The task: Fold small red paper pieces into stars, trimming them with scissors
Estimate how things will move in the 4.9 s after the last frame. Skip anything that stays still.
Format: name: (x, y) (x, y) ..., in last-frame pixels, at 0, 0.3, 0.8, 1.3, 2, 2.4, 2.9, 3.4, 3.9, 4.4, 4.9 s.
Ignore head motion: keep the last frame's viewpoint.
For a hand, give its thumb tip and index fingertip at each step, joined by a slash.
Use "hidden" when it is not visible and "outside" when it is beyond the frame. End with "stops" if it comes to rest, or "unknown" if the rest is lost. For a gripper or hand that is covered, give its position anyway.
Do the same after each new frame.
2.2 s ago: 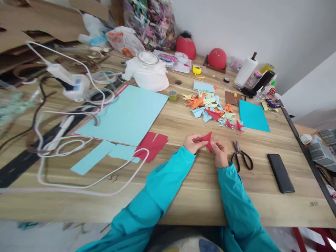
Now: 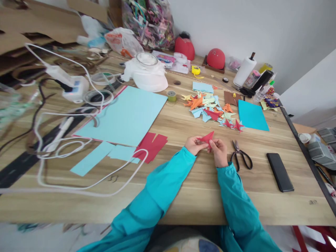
left hand: (211, 146)/(208, 141) (209, 142)/(205, 138) (207, 139)/(204, 138) (210, 144)/(206, 138) (211, 147)/(208, 140) (211, 148)/(209, 144) (211, 148)/(210, 141) (210, 145)/(208, 138) (208, 143)/(209, 139) stops

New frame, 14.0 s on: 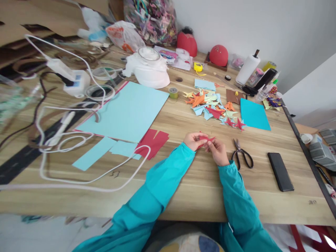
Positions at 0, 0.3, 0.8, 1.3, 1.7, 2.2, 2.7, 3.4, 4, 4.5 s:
small red paper star: (206, 139) (207, 139) (206, 140) (205, 139) (207, 141) (207, 141) (206, 142) (209, 136) (212, 138) (213, 138)
right hand: (208, 142)/(206, 146) (210, 142)/(207, 146) (209, 141)/(208, 145) (210, 141)/(209, 143) (212, 140)/(209, 142) (215, 138)/(210, 143) (211, 140)/(210, 142) (213, 139)/(213, 140) stops

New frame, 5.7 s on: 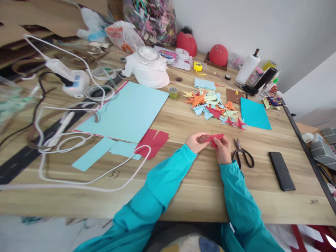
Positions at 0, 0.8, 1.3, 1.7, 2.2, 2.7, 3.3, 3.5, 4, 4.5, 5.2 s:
right hand: (215, 138)/(214, 137) (215, 138)/(213, 140) (215, 138)/(214, 141) (214, 138)/(214, 142) (214, 139)/(214, 142) (214, 138)/(214, 142) (214, 139)/(215, 142) (214, 139)/(214, 142) (212, 140)/(213, 142) (211, 141)/(211, 141) (210, 142)/(211, 142)

